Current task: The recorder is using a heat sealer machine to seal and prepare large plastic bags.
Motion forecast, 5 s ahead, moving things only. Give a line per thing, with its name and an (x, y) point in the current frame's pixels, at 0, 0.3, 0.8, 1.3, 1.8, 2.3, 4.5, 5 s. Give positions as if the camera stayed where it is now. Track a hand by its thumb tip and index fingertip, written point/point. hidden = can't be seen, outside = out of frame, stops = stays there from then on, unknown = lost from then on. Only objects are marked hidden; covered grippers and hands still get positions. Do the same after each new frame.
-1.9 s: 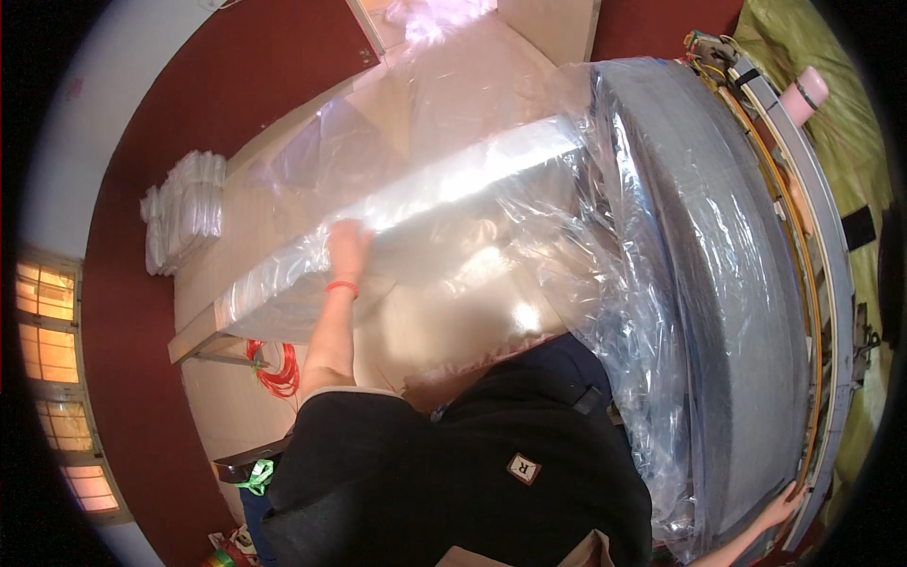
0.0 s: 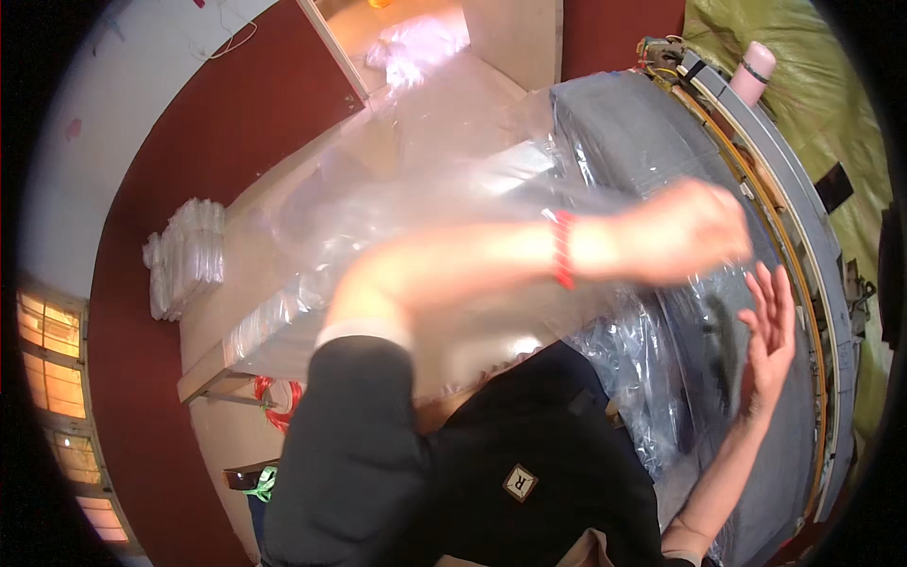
large clear plastic bag: (553, 269) (638, 336) (750, 468) (735, 456) (737, 447) (738, 451) (724, 378) (744, 384)
left hand: (717, 223)/(720, 225) (857, 249)/(866, 252) (803, 324)/(800, 314) (749, 235)/(740, 235) (732, 210)/(723, 210) (727, 199)/(718, 199) (721, 111)/(714, 111) (675, 85)/(672, 89)
right hand: (770, 336)/(781, 284) (710, 461)/(720, 455) unknown

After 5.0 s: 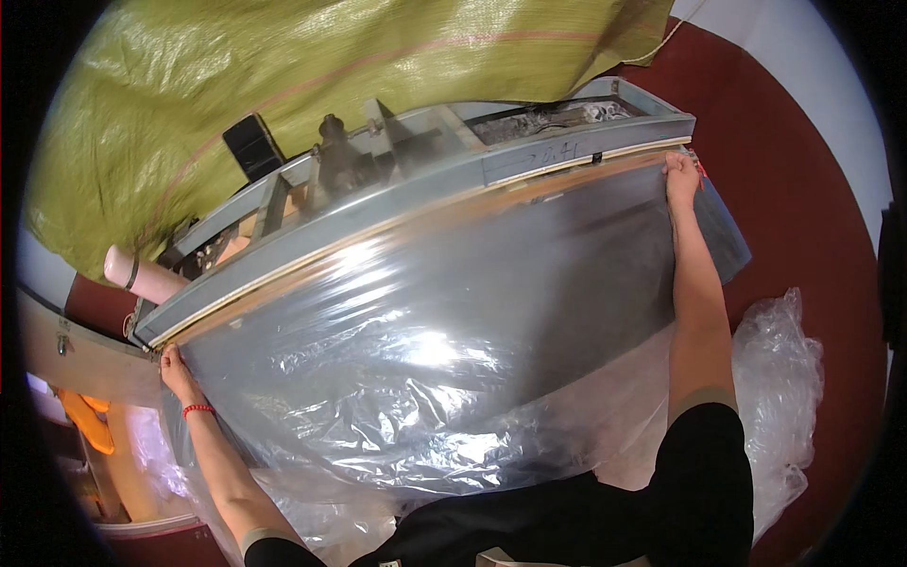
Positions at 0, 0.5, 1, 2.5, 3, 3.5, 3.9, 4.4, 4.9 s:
large clear plastic bag: (439, 361) (432, 361) (414, 401) (472, 434) (439, 484) (493, 430) (503, 399) (566, 401) (428, 457)
left hand: (170, 345)/(174, 348) (158, 359)/(164, 358) (175, 378)/(179, 393) (151, 440)/(152, 436) (208, 513)/(206, 509) (177, 397)/(168, 394) (279, 327)/(282, 328) (647, 308)/(647, 297) (212, 494)/(215, 488)
right hand: (669, 155)/(668, 157) (683, 151)/(676, 153) (703, 172)/(701, 168) (762, 218)/(758, 216) (754, 202)/(750, 198) (724, 210)/(728, 213) (712, 206)/(719, 212) (717, 206)/(717, 211) (715, 201)/(720, 203)

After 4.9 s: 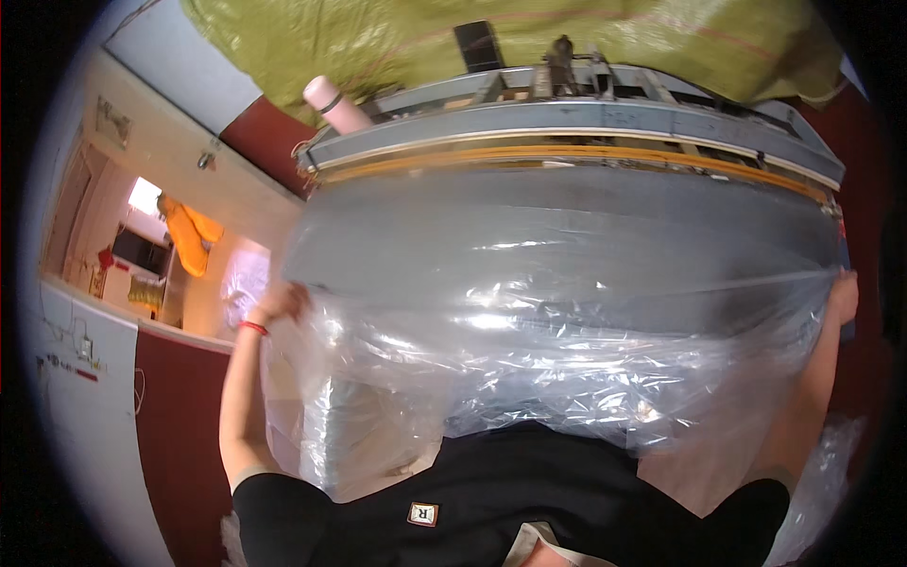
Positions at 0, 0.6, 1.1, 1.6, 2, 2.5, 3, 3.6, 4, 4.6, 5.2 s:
large clear plastic bag: (531, 347) (513, 316) (518, 314) (574, 297) (583, 282) (564, 275) (504, 314) (491, 330) (581, 370) (516, 379) (502, 377)
left hand: (300, 310)/(305, 308) (387, 243)/(380, 218) (387, 199)/(379, 190) (347, 184)/(350, 189) (341, 177)/(343, 186) (335, 179)/(341, 182) (333, 224)/(334, 221) (338, 340)/(339, 343) (437, 380)/(431, 368) (411, 408)/(412, 392) (388, 397)/(404, 399)
right hand: (845, 269)/(849, 275) (848, 274)/(851, 280) (874, 308)/(870, 301) (844, 227)/(846, 229) (818, 196)/(821, 204) (826, 196)/(823, 201) (848, 203)/(855, 193) (571, 193)/(574, 195) (870, 311)/(869, 310) (883, 307)/(879, 313) (876, 303)/(871, 310)

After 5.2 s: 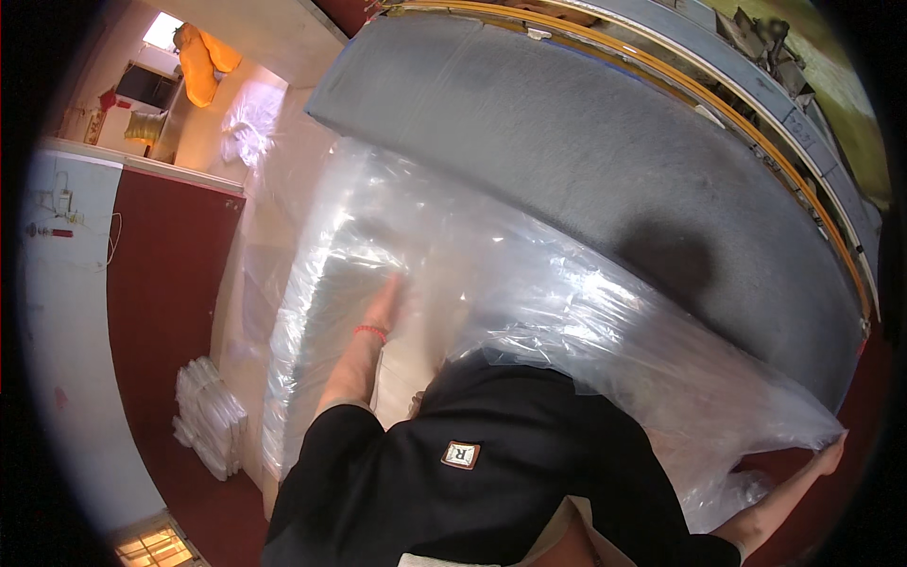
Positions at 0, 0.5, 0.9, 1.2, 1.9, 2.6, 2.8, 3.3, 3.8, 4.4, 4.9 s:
large clear plastic bag: (539, 298) (604, 284) (670, 301) (640, 319) (720, 355) (595, 277) (624, 287) (644, 295) (671, 251) (672, 256) (689, 312)
left hand: (396, 275)/(410, 280) (291, 76)/(302, 77) (372, 40)/(363, 34) (653, 111)/(653, 112) (775, 330)/(812, 329) (600, 180)/(616, 138) (619, 173)/(625, 137) (595, 96)/(591, 91) (493, 13)/(493, 23) (483, 12)/(489, 29) (668, 116)/(655, 129)
right hand: (849, 430)/(842, 429) (844, 388)/(843, 388) (843, 387)/(842, 393) (842, 381)/(841, 390) (842, 388)/(840, 392) (846, 379)/(844, 388) (845, 394)/(844, 396) (854, 431)/(855, 420) (854, 284)/(852, 288) (859, 297)/(855, 300) unknown

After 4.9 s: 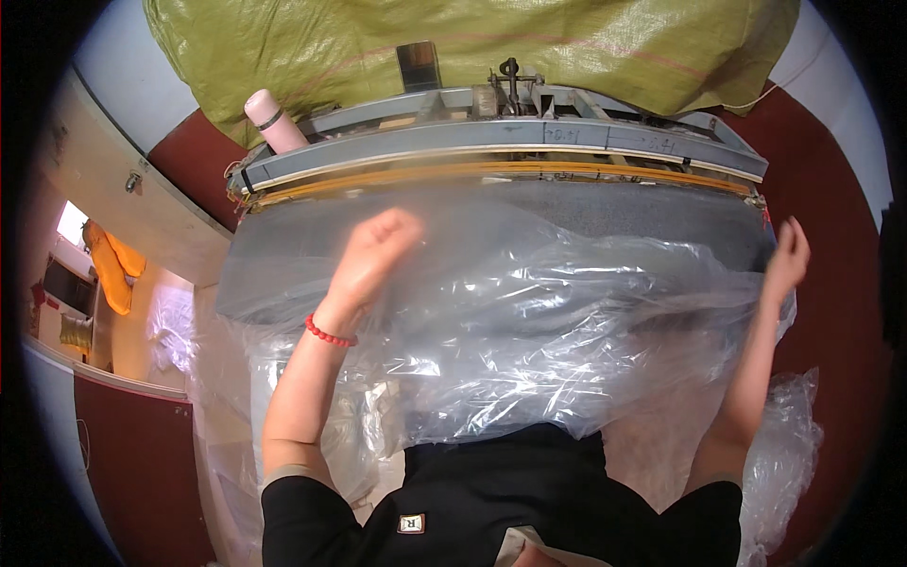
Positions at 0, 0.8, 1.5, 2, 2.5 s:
large clear plastic bag: (517, 333) (460, 369) (429, 310) (502, 310) (577, 358)
left hand: (418, 222)/(419, 235) (417, 262)/(404, 265) (196, 234)/(185, 235) (259, 231)/(251, 236) (702, 313)/(696, 304)
right hand: (789, 230)/(793, 222) (430, 267)/(426, 267) (773, 235)/(771, 237) (775, 256)/(779, 250) (767, 243)/(769, 252)

